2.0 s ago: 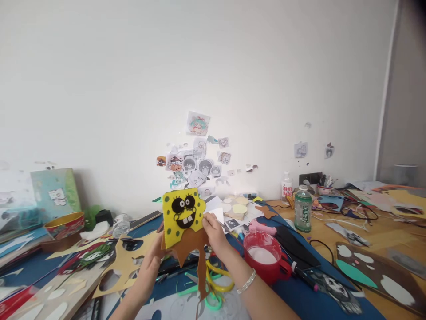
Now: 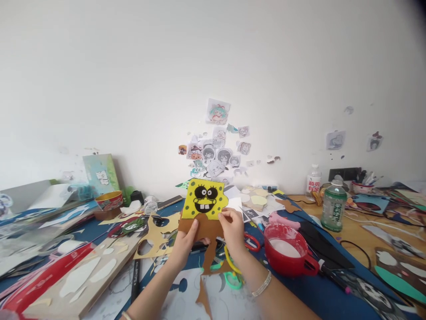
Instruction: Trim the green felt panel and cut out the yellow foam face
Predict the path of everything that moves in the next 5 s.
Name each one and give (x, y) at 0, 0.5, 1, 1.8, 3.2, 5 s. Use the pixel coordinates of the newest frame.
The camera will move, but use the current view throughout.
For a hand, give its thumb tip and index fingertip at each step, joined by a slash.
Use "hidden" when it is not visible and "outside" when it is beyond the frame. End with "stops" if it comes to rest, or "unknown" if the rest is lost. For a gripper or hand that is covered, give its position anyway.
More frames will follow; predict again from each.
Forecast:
yellow SpongeBob face with brown backing: (203, 206) (202, 206) (200, 209) (199, 210) (160, 202) (138, 206)
yellow and red handled scissors: (234, 252) (234, 252) (234, 252) (234, 252) (234, 254) (198, 245)
left hand: (201, 219)/(208, 235) (200, 218)/(206, 232) (202, 220)/(208, 235) (205, 222)/(202, 221) (170, 209)/(162, 210) (157, 209)/(152, 214)
right hand: (221, 214)/(220, 218) (220, 214)/(220, 217) (218, 216)/(218, 219) (217, 217)/(218, 219) (229, 227)/(232, 228) (192, 253)/(194, 234)

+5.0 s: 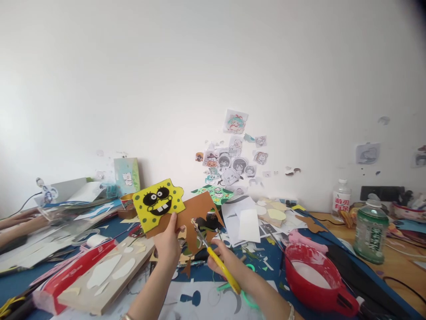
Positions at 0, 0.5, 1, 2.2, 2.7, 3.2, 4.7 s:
yellow SpongeBob face with brown backing: (160, 207) (175, 208) (178, 209) (181, 209) (183, 210) (183, 209) (192, 212)
yellow and red handled scissors: (214, 255) (215, 253) (217, 251) (218, 251) (219, 249) (219, 249) (230, 247)
left hand: (176, 212)/(171, 217) (190, 216)/(186, 224) (192, 217)/(187, 222) (195, 218)/(191, 226) (197, 218)/(192, 234) (197, 218)/(192, 231) (204, 221)/(198, 234)

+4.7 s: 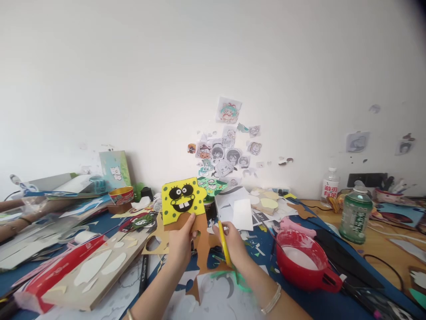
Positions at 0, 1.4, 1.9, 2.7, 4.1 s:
yellow SpongeBob face with brown backing: (183, 204) (216, 211) (211, 208) stops
yellow and red handled scissors: (222, 237) (236, 251) stops
left hand: (196, 214)/(189, 227) (198, 215)/(202, 209) (197, 212)/(198, 209) (199, 213)/(200, 211) (198, 213)/(202, 211)
right hand: (213, 225)/(218, 228) (228, 213)/(227, 210) (227, 218)/(228, 216) (230, 215)/(233, 216) (229, 214)/(226, 212)

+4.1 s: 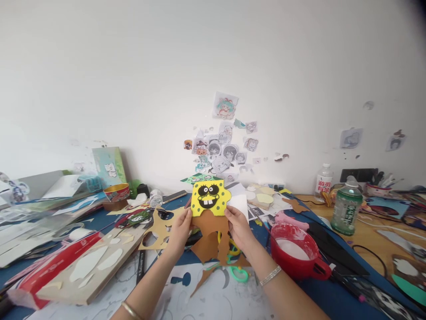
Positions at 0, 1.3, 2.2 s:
yellow SpongeBob face with brown backing: (209, 203) (201, 215) (184, 208)
yellow and red handled scissors: (232, 246) (232, 246) (227, 236)
left hand: (194, 209)/(198, 207) (208, 233)/(204, 239) (198, 214)/(191, 233)
right hand: (225, 209)/(222, 207) (226, 210)/(222, 205) (224, 221)/(221, 217)

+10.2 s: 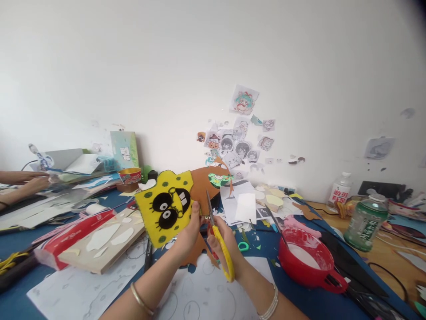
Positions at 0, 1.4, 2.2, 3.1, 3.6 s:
yellow SpongeBob face with brown backing: (169, 207) (174, 206) (177, 207) (184, 210) (184, 209)
yellow and red handled scissors: (217, 236) (220, 232) (221, 230) (223, 226) (223, 224)
left hand: (196, 201)/(198, 228) (200, 204)/(207, 225) (204, 205)/(208, 228) (207, 205)/(216, 212) (208, 206)/(216, 209)
right hand: (208, 236)/(202, 224) (209, 231)/(206, 218) (210, 228)/(209, 219) (213, 223)/(211, 211) (211, 222)/(213, 213)

